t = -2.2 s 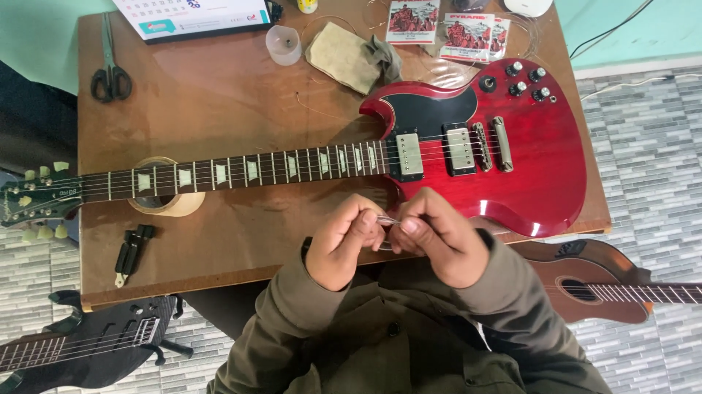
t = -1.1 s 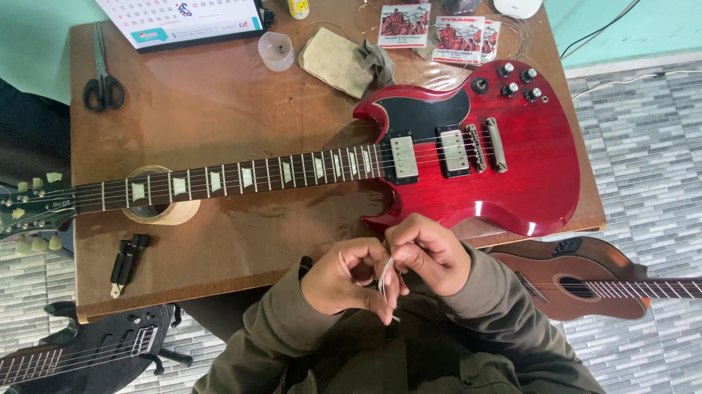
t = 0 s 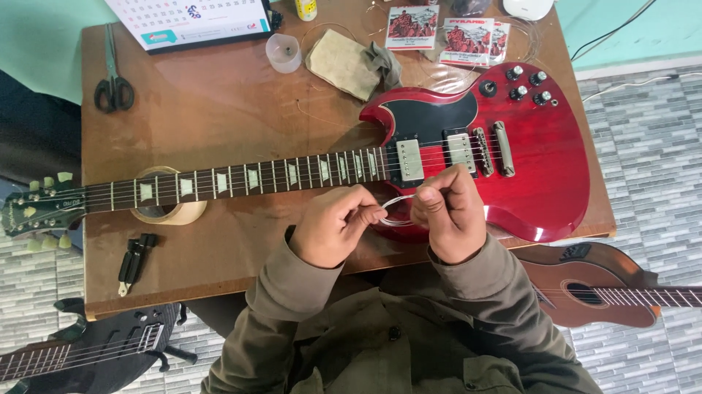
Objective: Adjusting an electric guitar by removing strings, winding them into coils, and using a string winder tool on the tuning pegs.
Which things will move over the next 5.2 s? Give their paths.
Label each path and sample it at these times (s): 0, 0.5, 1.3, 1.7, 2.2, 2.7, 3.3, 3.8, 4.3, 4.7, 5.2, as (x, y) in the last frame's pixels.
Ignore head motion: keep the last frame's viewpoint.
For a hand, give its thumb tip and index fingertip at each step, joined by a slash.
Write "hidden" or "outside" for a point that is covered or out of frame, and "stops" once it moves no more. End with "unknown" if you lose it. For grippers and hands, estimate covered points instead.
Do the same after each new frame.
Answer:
coiled silver guitar string: (399, 210) (411, 208) (409, 196) (391, 214) (380, 215) (369, 220) (375, 240) (329, 218) (265, 159) (259, 144) (262, 130)
small translucent plastic cup: (283, 53) (283, 53) (283, 53) (283, 53) (283, 53) (283, 53) (283, 53) (283, 53) (293, 49) (350, 4) outside
left hand: (389, 209)/(380, 217) (398, 232)/(388, 220) (376, 236)/(384, 247) (384, 235)/(372, 233) (368, 205)/(368, 216) (362, 195)/(358, 202) (361, 233)/(357, 235) (293, 220)/(298, 223) (237, 172)/(234, 177) (244, 162)/(234, 160) (256, 143)/(261, 152)
right hand: (429, 186)/(428, 195) (440, 187)/(439, 193) (442, 170)/(440, 180) (435, 198)/(426, 208) (381, 237)/(374, 205) (380, 206)/(374, 208) (375, 216)/(376, 223) (320, 134)/(326, 135) (306, 59)/(309, 58) (369, 4)/(367, 5) (293, 68)/(291, 66)

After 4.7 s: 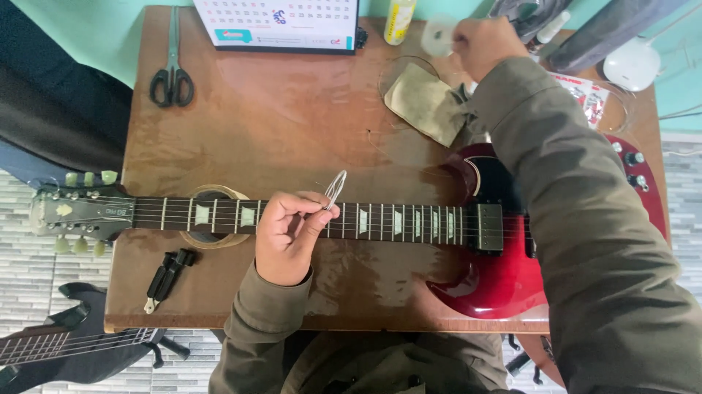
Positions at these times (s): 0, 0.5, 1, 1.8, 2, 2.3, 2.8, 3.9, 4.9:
coiled silver guitar string: (336, 188) (340, 172) (346, 92) (333, 75) stops
black string winder: (167, 277) (167, 277) (167, 277) (167, 277) (167, 277) (170, 268) (65, 286) (63, 265) (86, 252)
left hand: (323, 212)/(315, 210) (340, 194)/(343, 204) (324, 208)/(322, 200) (319, 236)/(321, 219) (248, 256)/(243, 249) (186, 269)/(143, 257) (83, 280)/(46, 283) (83, 262)/(47, 270) (71, 253)/(77, 265)
right hand: (462, 42)/(457, 42) (391, 113)/(384, 108) (356, 90)/(354, 95) (337, 90)/(334, 84) (335, 159)/(330, 159) (308, 231)/(298, 226) (234, 236)/(196, 200) stops

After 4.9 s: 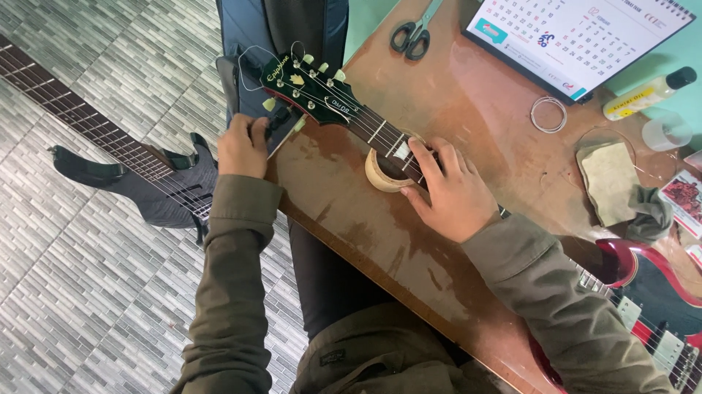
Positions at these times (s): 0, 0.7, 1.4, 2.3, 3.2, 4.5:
left hand: (265, 118)/(258, 130) (275, 131)/(272, 141) (271, 124)/(267, 132) (268, 129)/(263, 138) (259, 124)/(253, 134) (269, 129)/(263, 139)

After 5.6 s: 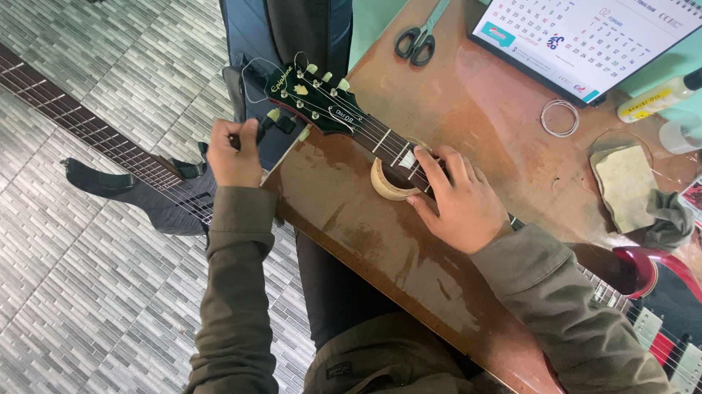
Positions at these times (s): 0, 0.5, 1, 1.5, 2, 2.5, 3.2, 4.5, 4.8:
black string winder: (267, 127) (285, 142) (271, 130) (260, 165) (357, 196) (348, 203) stops
long thin guitar string: hidden hidden hidden hidden hidden (254, 76) (288, 98) hidden outside
left hand: (252, 122)/(245, 134) (280, 141)/(272, 151) (255, 126)/(250, 138) (253, 162)/(252, 172) (358, 189)/(346, 192) (274, 106)/(289, 87) (284, 93)/(287, 95) (679, 329)/outside outside
right hand: (415, 200)/(418, 150) (415, 199)/(418, 150) (414, 198)/(418, 150) (414, 191)/(408, 160) (412, 191)/(404, 163) (320, 124)/(320, 111) (335, 110)/(324, 99) (694, 389)/outside outside

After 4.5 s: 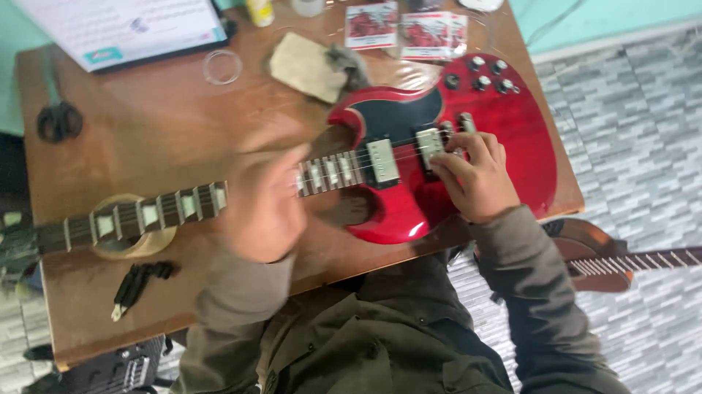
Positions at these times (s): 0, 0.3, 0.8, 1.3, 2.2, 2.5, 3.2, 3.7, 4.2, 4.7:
long thin guitar string: hidden (424, 134) (421, 118) (440, 118) (535, 144) (450, 106) (532, 144) (500, 148) (536, 138) (500, 148)
left hand: (297, 177)/(303, 155) (450, 184)/(475, 199) (441, 157)/(446, 157) (463, 153)/(470, 144) (444, 137)/(462, 142) (458, 150)/(475, 148) (455, 148)/(467, 142) (491, 163)/(497, 158) (474, 152)/(490, 144) (483, 165)/(495, 152)
right hand: (434, 170)/(436, 161) (448, 160)/(451, 146) (504, 170)/(508, 149) (508, 149)/(514, 140) (575, 134)/(572, 137) (558, 152)/(560, 123) (588, 155)/(592, 148) (515, 139)/(513, 143) (601, 123)/(602, 117) (504, 146)/(503, 146)

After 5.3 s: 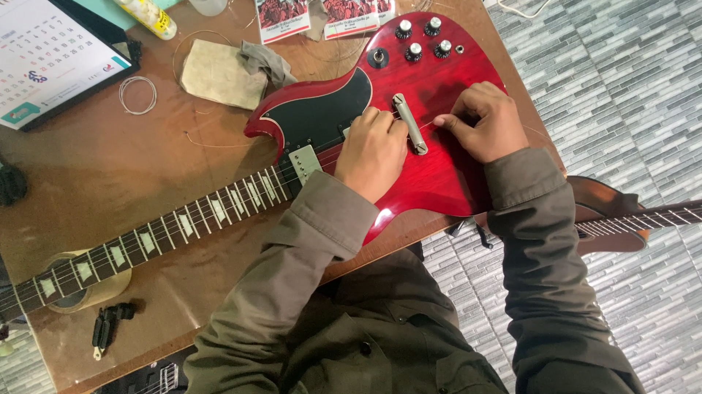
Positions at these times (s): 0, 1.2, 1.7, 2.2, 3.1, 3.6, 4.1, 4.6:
long thin guitar string: (428, 125) (423, 189) (382, 154) (426, 127) (351, 189) (264, 261) (263, 269) (231, 264)
left hand: (402, 141)/(400, 137) (442, 229)/(438, 199) (96, 307)/(124, 313) (211, 230)/(230, 234) (189, 295)/(196, 320) (236, 288)/(245, 291) (249, 288)/(273, 290) (113, 310)/(130, 325)
right hand: (434, 119)/(454, 117) (454, 128)/(440, 128) (590, 8)/outside (569, 77)/(553, 97) (347, 233)/(344, 228) (292, 276)/(281, 271) (277, 271)/(270, 272) (296, 232)/(278, 226)

